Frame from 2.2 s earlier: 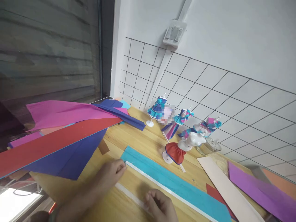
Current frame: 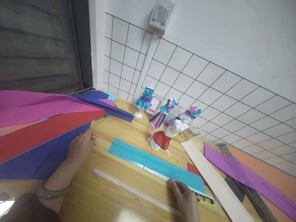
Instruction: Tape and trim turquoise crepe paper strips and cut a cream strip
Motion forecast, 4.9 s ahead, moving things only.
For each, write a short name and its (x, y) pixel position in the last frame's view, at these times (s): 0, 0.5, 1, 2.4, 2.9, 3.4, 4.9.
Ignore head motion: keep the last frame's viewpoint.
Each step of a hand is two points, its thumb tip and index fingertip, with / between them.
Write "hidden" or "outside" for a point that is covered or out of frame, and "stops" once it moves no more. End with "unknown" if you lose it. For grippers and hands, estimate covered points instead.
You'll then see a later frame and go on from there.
narrow cream paper strip: (138, 192) (138, 192) (137, 198) (131, 169) (131, 163) (131, 164) (139, 152)
white tape backing strip: (166, 178) (170, 183) (175, 188) (177, 182) stops
left hand: (95, 136)/(95, 136) (101, 165)/(99, 168) (99, 171)/(96, 177) (110, 154)/(107, 157) (110, 153)/(103, 158) (109, 152)/(104, 157) (108, 149)/(104, 154)

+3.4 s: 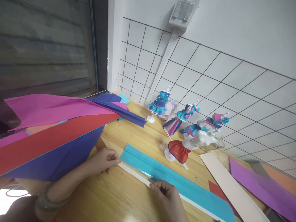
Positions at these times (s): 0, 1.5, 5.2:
narrow cream paper strip: (148, 184) (153, 179) (155, 174)
right hand: (151, 182)/(153, 194) (157, 178)/(157, 189) unknown

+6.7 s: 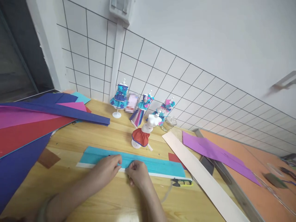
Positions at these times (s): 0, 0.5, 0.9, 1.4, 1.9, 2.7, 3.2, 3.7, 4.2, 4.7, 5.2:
narrow cream paper strip: (124, 170) (127, 171) (128, 171) (132, 173) (124, 178) (124, 176) (125, 176) (126, 175) (125, 175) (126, 176) (127, 175)
white tape backing strip: (166, 176) (166, 176) (166, 176) (166, 176) (163, 176) (155, 176) (175, 181) (172, 177) (189, 180) stops
left hand: (117, 166)/(119, 168) (124, 167)/(127, 171) (125, 170)/(126, 173) (126, 173)/(130, 172) (127, 175)/(126, 176) (125, 171)/(128, 174) (126, 169)/(128, 173) (125, 170)/(127, 174) (125, 170)/(126, 176) (125, 171)/(127, 176) (126, 170)/(129, 174)
right hand: (128, 171)/(129, 171) (129, 172)/(128, 172) (126, 168)/(130, 170) (138, 165)/(137, 171) (141, 172)/(142, 179) (160, 173)/(159, 178) (184, 178)/(183, 180) (176, 165)/(174, 164) (148, 159)/(148, 160) (148, 155)/(148, 157) (147, 163)/(146, 167)

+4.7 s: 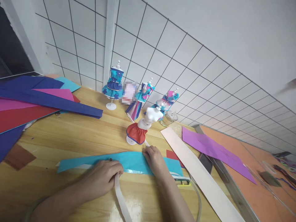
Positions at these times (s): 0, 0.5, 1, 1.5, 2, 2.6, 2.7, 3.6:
narrow cream paper strip: (117, 178) (118, 177) (124, 175) (125, 172) stops
right hand: (144, 152)/(144, 155) (142, 165)/(140, 168) (127, 184)/(129, 193) (146, 175)/(151, 188) (149, 175)/(154, 182) (151, 172)/(154, 180) stops

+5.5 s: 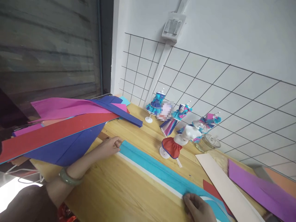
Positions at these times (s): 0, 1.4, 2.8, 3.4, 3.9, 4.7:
narrow cream paper strip: (170, 188) (164, 178) stops
white tape backing strip: (221, 208) (221, 208) outside outside outside outside
left hand: (118, 147)/(120, 143) (186, 197)/(186, 203) (187, 190)/(182, 199) stops
right hand: (183, 194)/(183, 202) (199, 205)/(194, 206) outside outside outside outside

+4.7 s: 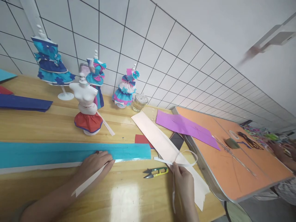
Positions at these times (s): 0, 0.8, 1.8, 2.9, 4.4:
left hand: (112, 159)/(109, 168) (109, 180)/(110, 165) (109, 165)/(114, 159) (112, 161)/(115, 159) (113, 167)/(119, 166)
right hand: (175, 163)/(174, 175) (115, 173)/(116, 155) (142, 164)/(142, 163) (151, 159)/(151, 160) (150, 158)/(149, 152)

